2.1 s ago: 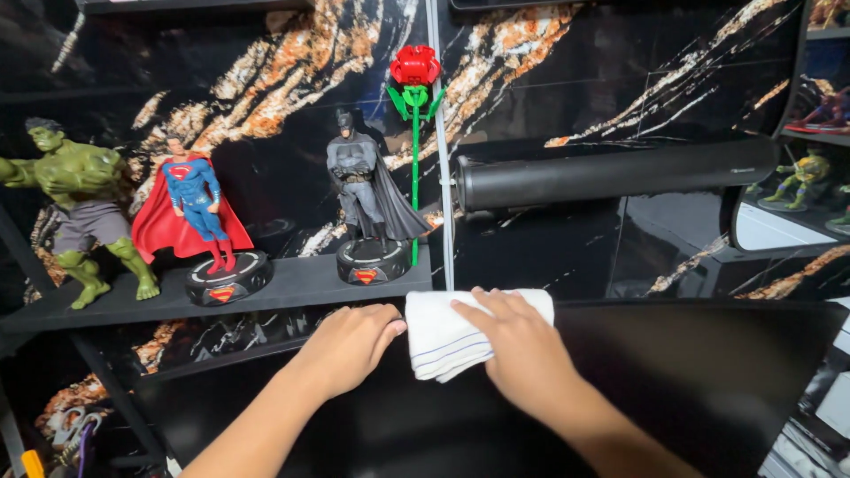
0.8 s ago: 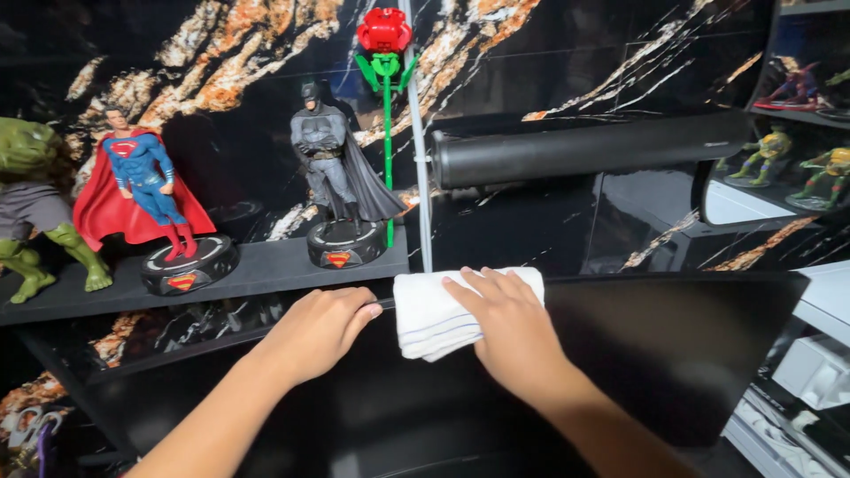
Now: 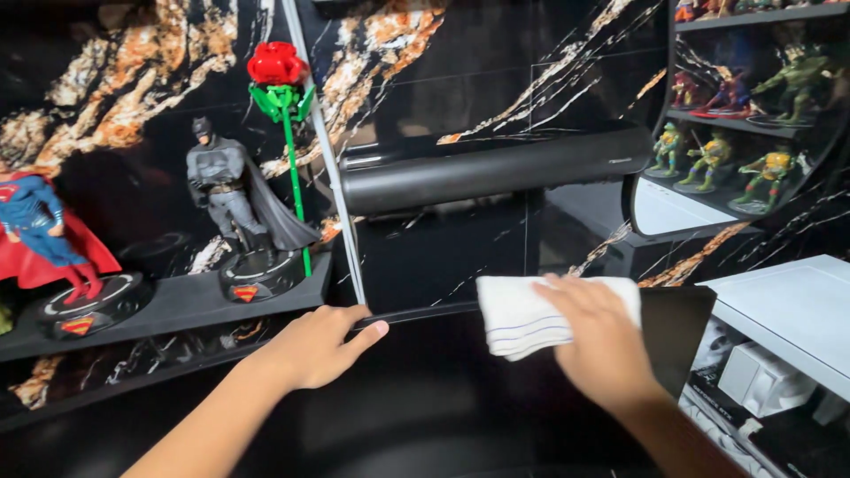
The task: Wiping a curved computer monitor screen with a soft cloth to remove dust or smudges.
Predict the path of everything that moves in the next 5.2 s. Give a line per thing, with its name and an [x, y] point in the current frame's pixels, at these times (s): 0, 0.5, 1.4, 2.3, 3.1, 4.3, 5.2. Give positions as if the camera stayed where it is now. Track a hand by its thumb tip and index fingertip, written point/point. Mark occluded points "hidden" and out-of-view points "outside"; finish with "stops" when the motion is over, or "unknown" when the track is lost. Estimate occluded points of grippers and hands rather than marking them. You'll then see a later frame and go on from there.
white cloth with thin blue stripes: [550, 312] [587, 319] [641, 312] [613, 312] [687, 297] [689, 360] [644, 324]
left hand: [383, 328]/[366, 326] [459, 316]/[445, 322] [465, 318]/[448, 318] [544, 301]/[527, 304] [595, 290]/[577, 295] [652, 283]/[624, 285] [499, 300]/[479, 290]
right hand: [566, 338]/[530, 287] [607, 345]/[572, 292] [649, 332]/[624, 285] [640, 325]/[610, 281] [716, 324]/[688, 267] [693, 383]/[698, 357] [627, 359]/[664, 322]

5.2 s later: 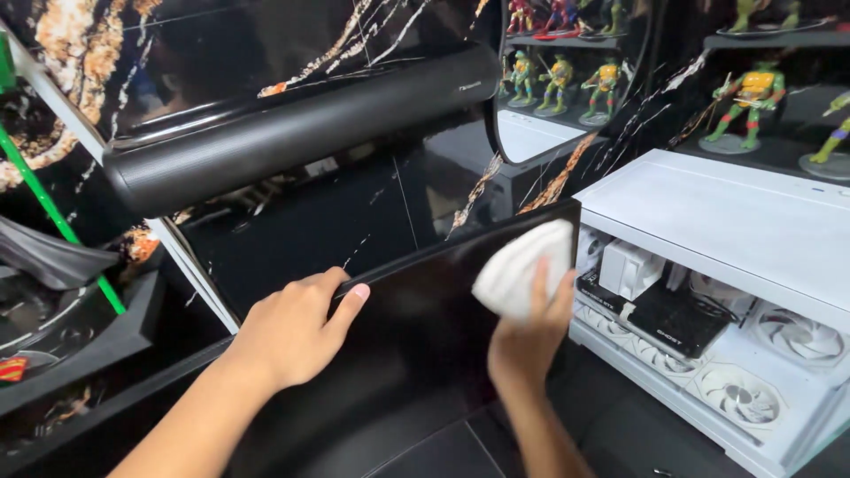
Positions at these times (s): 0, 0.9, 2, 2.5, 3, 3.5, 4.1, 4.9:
white cloth with thin blue stripes: [525, 270] [540, 278] [540, 372] [551, 384] [553, 380] [481, 308] [441, 288] [274, 385]
left hand: [360, 291]/[341, 281] [424, 245]/[403, 255] [423, 227]/[405, 240] [423, 235]/[407, 247] [420, 240]/[403, 252] [400, 243]/[394, 254] [156, 330]/[184, 309] outside
right hand: [515, 309]/[542, 264] [512, 313]/[535, 286] [528, 347]/[531, 373] [530, 357]/[539, 371] [535, 360]/[542, 375] [454, 336]/[481, 320] [400, 325]/[421, 293] [263, 433]/[268, 385]

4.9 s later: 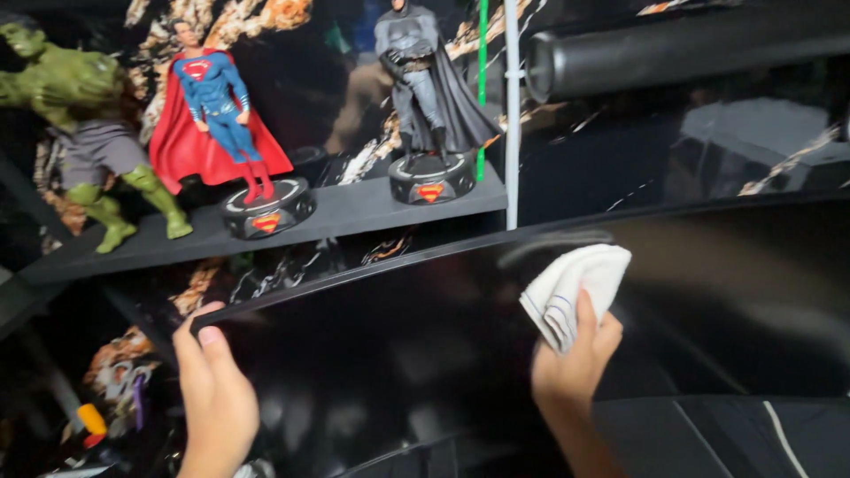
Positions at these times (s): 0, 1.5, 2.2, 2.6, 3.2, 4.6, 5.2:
white cloth with thin blue stripes: [574, 291] [405, 439] [347, 441] [504, 298] [559, 409] [423, 477] [395, 471]
left hand: [210, 326]/[208, 303] [94, 345]/[221, 321] [174, 370]/[266, 340] [246, 378]/[290, 350] [254, 403]/[302, 379] [241, 420]/[305, 402] [237, 397]/[287, 372]
right hand: [550, 329]/[575, 288] [416, 408]/[436, 363] outside/[418, 452] [463, 339]/[500, 304] [537, 418]/[551, 391] [438, 457]/[434, 441] [407, 451]/[420, 419]

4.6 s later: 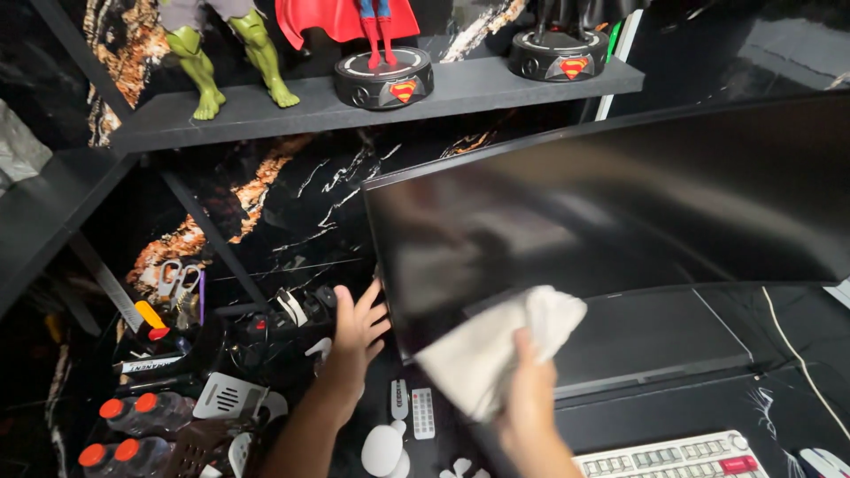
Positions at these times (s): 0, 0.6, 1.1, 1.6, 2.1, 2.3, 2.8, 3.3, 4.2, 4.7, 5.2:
white cloth with thin blue stripes: [498, 348] [483, 337] [375, 331] [546, 180] [558, 228] [521, 155] [512, 198] [420, 236] [655, 228] [453, 249] [633, 279]
left hand: [338, 286]/[382, 282] [335, 264]/[368, 251] [315, 247]/[363, 241] [328, 222]/[360, 215] [318, 226]/[346, 213] [322, 230]/[345, 212] [271, 226]/[319, 212] [224, 215]/[284, 186] [330, 193]/[349, 181] [342, 232]/[365, 226] [373, 252]/[379, 247]
right hand: [516, 330]/[505, 321] [500, 318]/[501, 297] [481, 306]/[502, 278] [490, 219]/[551, 181] [566, 222]/[574, 193] [483, 205]/[523, 147] [511, 191]/[521, 136] [482, 181]/[453, 174] [688, 209]/[669, 188] [452, 291]/[457, 235] [640, 282]/[636, 267]

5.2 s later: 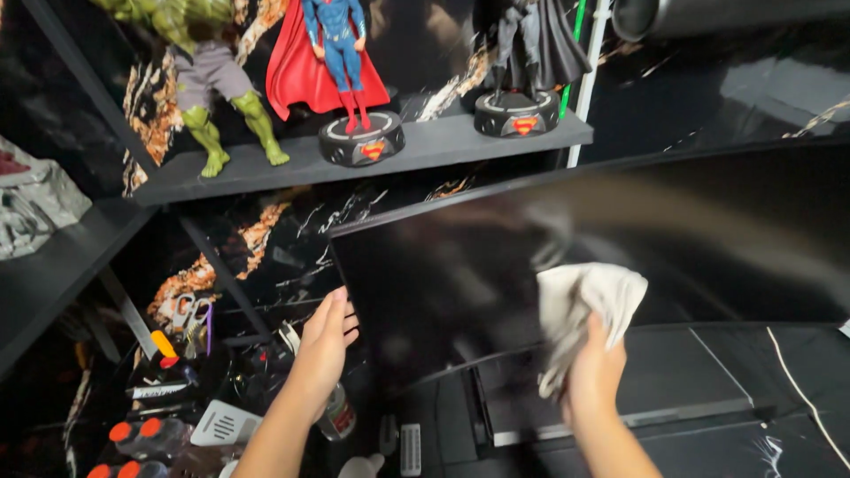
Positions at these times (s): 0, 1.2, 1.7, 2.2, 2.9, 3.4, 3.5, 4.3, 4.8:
white cloth with thin blue stripes: [584, 312] [400, 341] [651, 308] [395, 344] [639, 215] [730, 212] [669, 205] [582, 211] [557, 203]
left hand: [337, 293]/[349, 288] [344, 304]/[357, 295] [335, 294]/[344, 282] [307, 296]/[346, 292] [440, 230]/[425, 196] [468, 223]/[456, 180] [467, 214]/[457, 182] [502, 180]/[485, 183] [522, 176]/[496, 187]
right hand: [587, 315]/[589, 300] [398, 375]/[423, 354] [629, 305]/[639, 295] [400, 383]/[373, 338] [609, 259]/[643, 228] [679, 231]/[722, 196] [641, 229]/[675, 204] [591, 251]/[606, 198] [582, 235]/[596, 186]

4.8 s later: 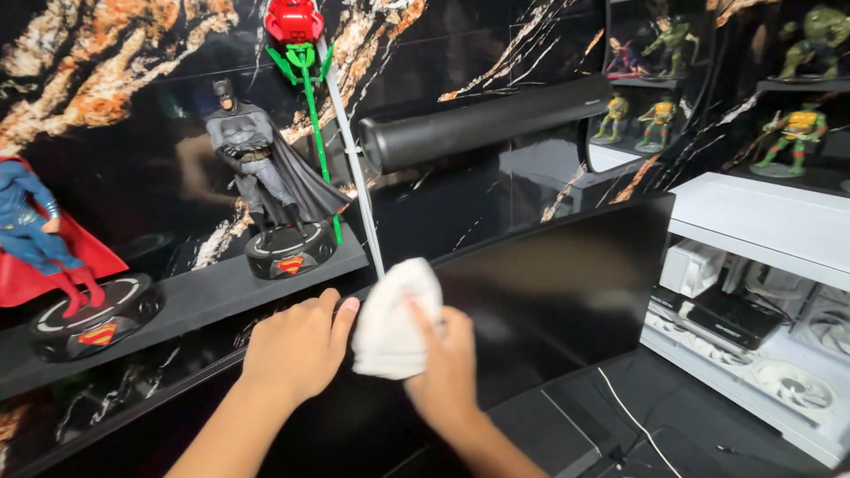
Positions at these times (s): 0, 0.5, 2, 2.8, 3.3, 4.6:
white cloth with thin blue stripes: [397, 319] [456, 293] [606, 256] [646, 332] [640, 318] [549, 354]
left hand: [350, 307]/[329, 318] [395, 284]/[370, 300] [499, 246]/[469, 260] stops
right hand: [428, 345]/[428, 297] [468, 317]/[481, 288] [596, 274]/[614, 250] [644, 321]/[658, 320] [623, 317]/[644, 324] [531, 357]/[543, 347]

